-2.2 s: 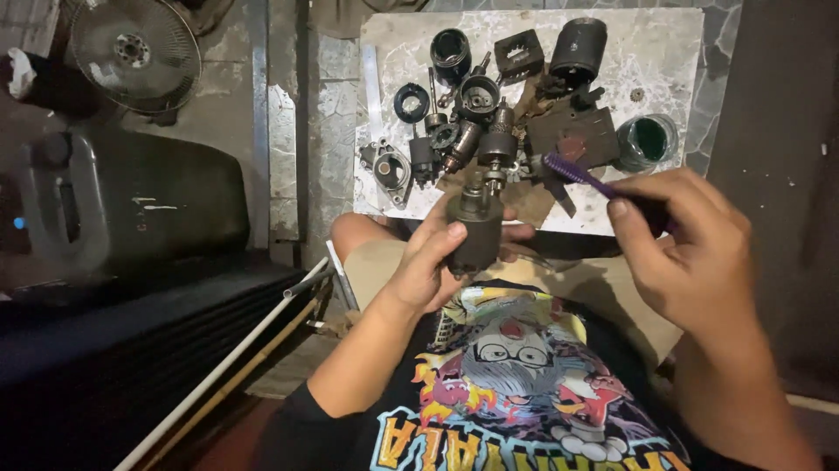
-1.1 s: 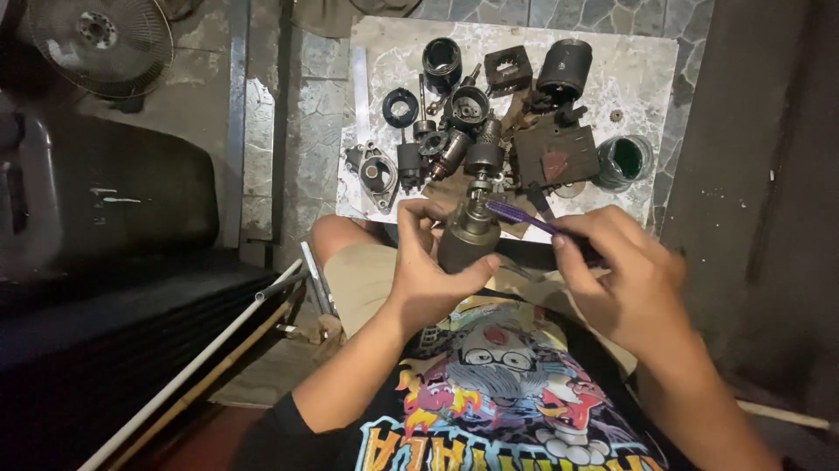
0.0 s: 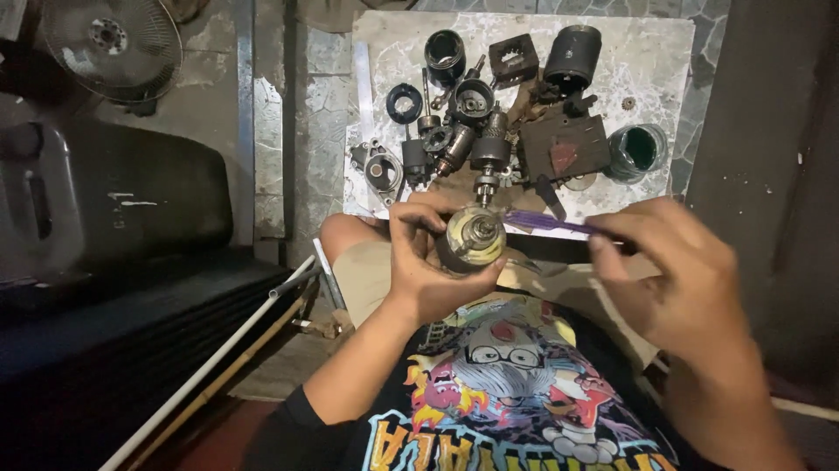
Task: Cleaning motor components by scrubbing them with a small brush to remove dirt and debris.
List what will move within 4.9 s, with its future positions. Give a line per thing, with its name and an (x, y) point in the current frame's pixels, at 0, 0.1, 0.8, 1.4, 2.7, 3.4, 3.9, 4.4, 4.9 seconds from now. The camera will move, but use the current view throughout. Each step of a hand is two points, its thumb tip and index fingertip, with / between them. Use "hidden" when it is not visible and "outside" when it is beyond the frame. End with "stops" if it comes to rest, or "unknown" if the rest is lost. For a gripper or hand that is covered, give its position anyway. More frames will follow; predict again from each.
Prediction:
dark cylindrical starter solenoid: (472, 241) (471, 240) (473, 241) (473, 244) (481, 245) (461, 219) (459, 219) (467, 231) (478, 241)
purple toothbrush: (572, 228) (580, 239) (581, 247) (609, 244) (585, 248) (571, 243) (571, 237) (554, 233) (609, 212)
left hand: (493, 256)/(434, 220) (491, 257)/(432, 220) (493, 258)/(432, 223) (493, 275)/(446, 243) (493, 264)/(459, 241) (479, 244)/(445, 219) (478, 246)/(439, 213) (490, 260)/(448, 196) (465, 260)/(481, 207)
right hand: (601, 246)/(596, 227) (605, 254)/(609, 234) (609, 261)/(607, 244) (636, 259)/(639, 235) (610, 260)/(605, 244) (585, 263)/(585, 251) (585, 255)/(586, 238) (578, 248)/(573, 236) (623, 235)/(624, 214)

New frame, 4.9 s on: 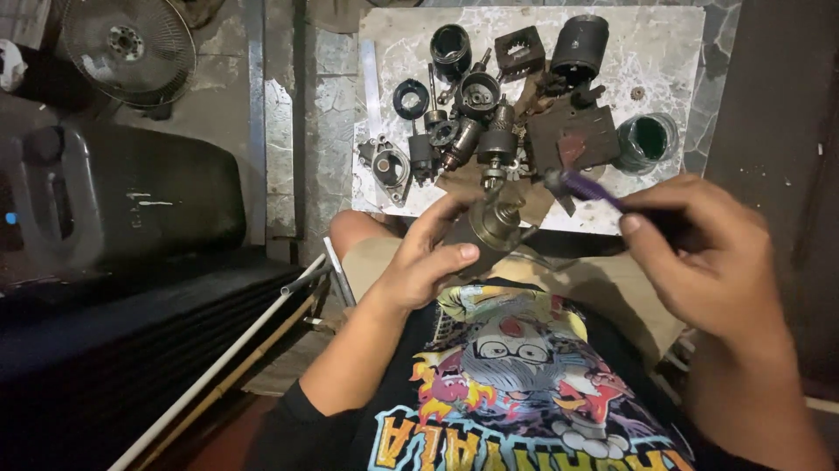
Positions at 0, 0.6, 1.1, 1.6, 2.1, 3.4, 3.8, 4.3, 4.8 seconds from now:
dark cylindrical starter solenoid: (482, 235) (472, 235) (459, 231) (470, 236) (470, 226) (465, 232) stops
purple toothbrush: (616, 204) (604, 212) (604, 204) (580, 213) (597, 204) (592, 201) (555, 209) (580, 208) (592, 200)
left hand: (470, 254)/(486, 201) (448, 232)/(488, 207) (428, 213)/(464, 191) (436, 207)/(492, 208) (453, 215)/(480, 192) (441, 214)/(484, 202) (454, 223)/(485, 200) (458, 227)/(477, 196) (456, 228)/(474, 195)
right hand: (631, 228)/(631, 207) (618, 234)/(618, 216) (618, 225)/(623, 210) (596, 233)/(594, 215) (612, 224)/(613, 206) (611, 226)/(611, 208) (575, 223)/(569, 206) (604, 223)/(601, 214) (612, 225)/(611, 206)

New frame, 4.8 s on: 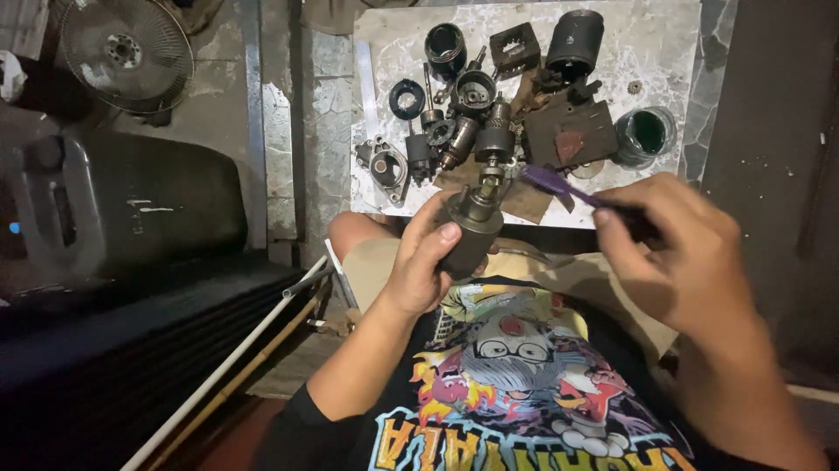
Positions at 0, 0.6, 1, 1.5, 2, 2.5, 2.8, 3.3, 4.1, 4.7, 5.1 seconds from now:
dark cylindrical starter solenoid: (468, 235) (457, 234) (461, 237) (479, 242) (477, 235) (472, 230) (475, 230) (468, 228) (485, 246) stops
purple toothbrush: (587, 199) (586, 207) (582, 187) (573, 185) (578, 212) (571, 216) (538, 221) (602, 197) (577, 214) (569, 192) (563, 194)
left hand: (452, 229)/(470, 196) (429, 213)/(469, 204) (429, 210)/(483, 213) (457, 225)/(490, 212) (465, 226)/(494, 202) (503, 254)/(456, 202) (499, 248)/(449, 201) (487, 245)/(448, 205) (494, 267)/(486, 212) (472, 258)/(492, 222) (478, 250)/(502, 220)
right hand: (609, 223)/(607, 204) (605, 226)/(604, 212) (602, 204)/(601, 190) (599, 199)/(597, 185) (596, 232)/(595, 211) (590, 235)/(585, 217) (568, 232)/(558, 218) (626, 219)/(626, 197) (588, 230)/(586, 216) (590, 206)/(590, 190) (586, 209)/(586, 195)

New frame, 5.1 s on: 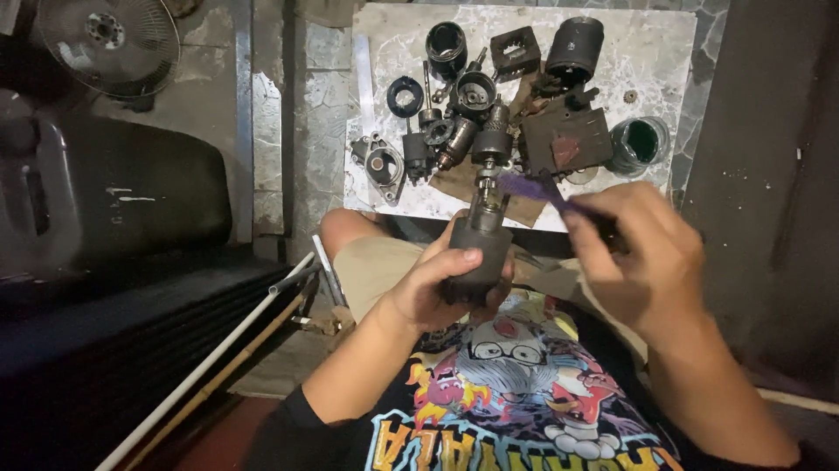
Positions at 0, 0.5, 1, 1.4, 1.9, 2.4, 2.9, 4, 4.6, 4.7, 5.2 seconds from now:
dark cylindrical starter solenoid: (477, 255) (471, 249) (473, 250) (470, 254) (466, 252) (465, 251) (466, 238) (460, 235) (468, 250) stops
purple toothbrush: (558, 203) (564, 205) (554, 210) (573, 201) (561, 210) (557, 210) (574, 218) (578, 219) (593, 230) (568, 242) (570, 229)
left hand: (471, 255)/(496, 226) (462, 246)/(493, 223) (466, 250)/(487, 220) (467, 258)/(483, 222) (466, 258)/(478, 220) (466, 258)/(476, 222) (487, 259)/(443, 205) (471, 256)/(448, 212) (487, 268)/(448, 220) (489, 269)/(450, 219) (484, 278)/(445, 228)
right hand: (580, 218)/(581, 204) (583, 220)/(583, 206) (573, 217)/(575, 208) (589, 214)/(595, 201) (575, 213)/(580, 211) (573, 215)/(575, 208) (582, 237)/(584, 224) (596, 229)/(594, 226) (596, 255)/(599, 242) (574, 265)/(576, 251) (580, 246)/(579, 240)

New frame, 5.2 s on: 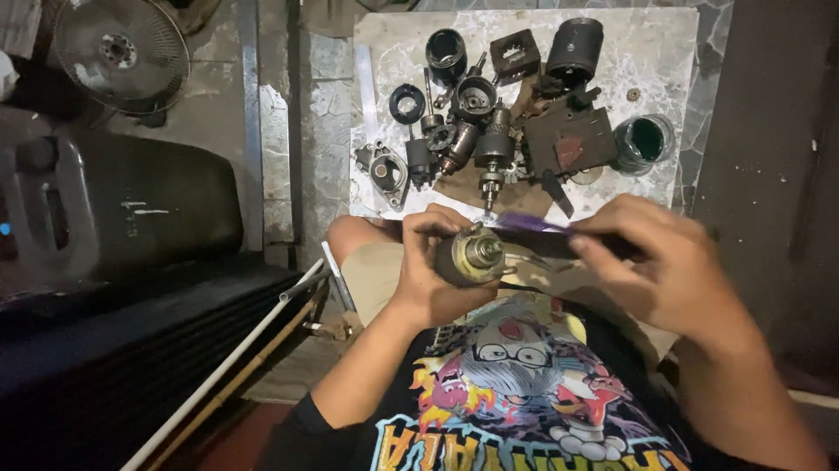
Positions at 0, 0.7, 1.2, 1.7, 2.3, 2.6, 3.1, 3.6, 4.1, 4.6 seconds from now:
dark cylindrical starter solenoid: (469, 256) (472, 252) (428, 252) (415, 256) (441, 223) (437, 217) (435, 219) (464, 223) (462, 227) (492, 273)
purple toothbrush: (564, 230) (545, 227) (581, 142) (525, 165) (532, 164) (535, 167) (533, 183) stops
flat black scraper blade: (556, 192) (556, 192) (556, 192) (556, 192) (556, 192) (556, 192) (556, 192) (598, 179) (702, 157) (645, 218)
left hand: (488, 280)/(447, 231) (492, 280)/(470, 215) (424, 269)/(438, 225) (387, 244)/(429, 239) (411, 208)/(460, 212) (412, 209)/(455, 208) (420, 222)/(435, 207) (452, 214)/(471, 215) (464, 226)/(477, 185) (527, 302)/(499, 238)
right hand: (583, 246)/(582, 239) (558, 240)/(562, 228) (585, 168)/(586, 153) (517, 193)/(521, 168) (517, 206)/(520, 168) (517, 208)/(520, 171) (538, 201)/(542, 187) (600, 192)/(608, 185) (674, 184)/(706, 148) (662, 229)/(634, 215)

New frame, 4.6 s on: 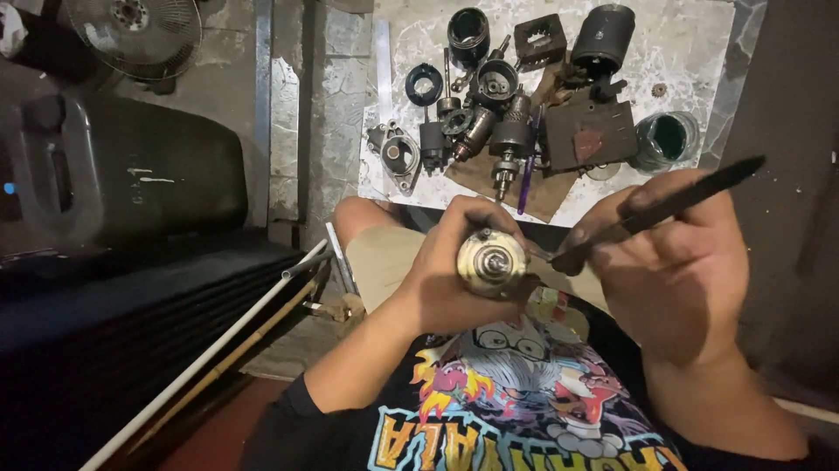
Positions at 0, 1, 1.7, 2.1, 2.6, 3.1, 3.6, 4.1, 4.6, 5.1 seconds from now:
dark cylindrical starter solenoid: (492, 262) (517, 244) (545, 229) (535, 206) (529, 191) (538, 202) (541, 213) (541, 215) (539, 207) (531, 195)
flat black scraper blade: (658, 212) (656, 194) (710, 200) (700, 204) (708, 187) (772, 211) (722, 224) (723, 243) (756, 221) (734, 207)
left hand: (526, 294)/(502, 225) (530, 277)/(520, 204) (557, 242)/(552, 180) (577, 253)/(544, 179) (554, 234)/(540, 165) (551, 239)/(540, 158) (553, 236)/(546, 166) (562, 234)/(544, 171) (552, 232)/(543, 163) (561, 236)/(539, 156)
right hand: (677, 223)/(646, 208) (581, 236)/(609, 200) (620, 233)/(661, 200) (625, 211)/(647, 183) (634, 201)/(659, 163) (652, 220)/(697, 196) (617, 235)/(648, 217) (610, 243)/(644, 223) (640, 212)/(689, 197) (640, 207)/(677, 192)

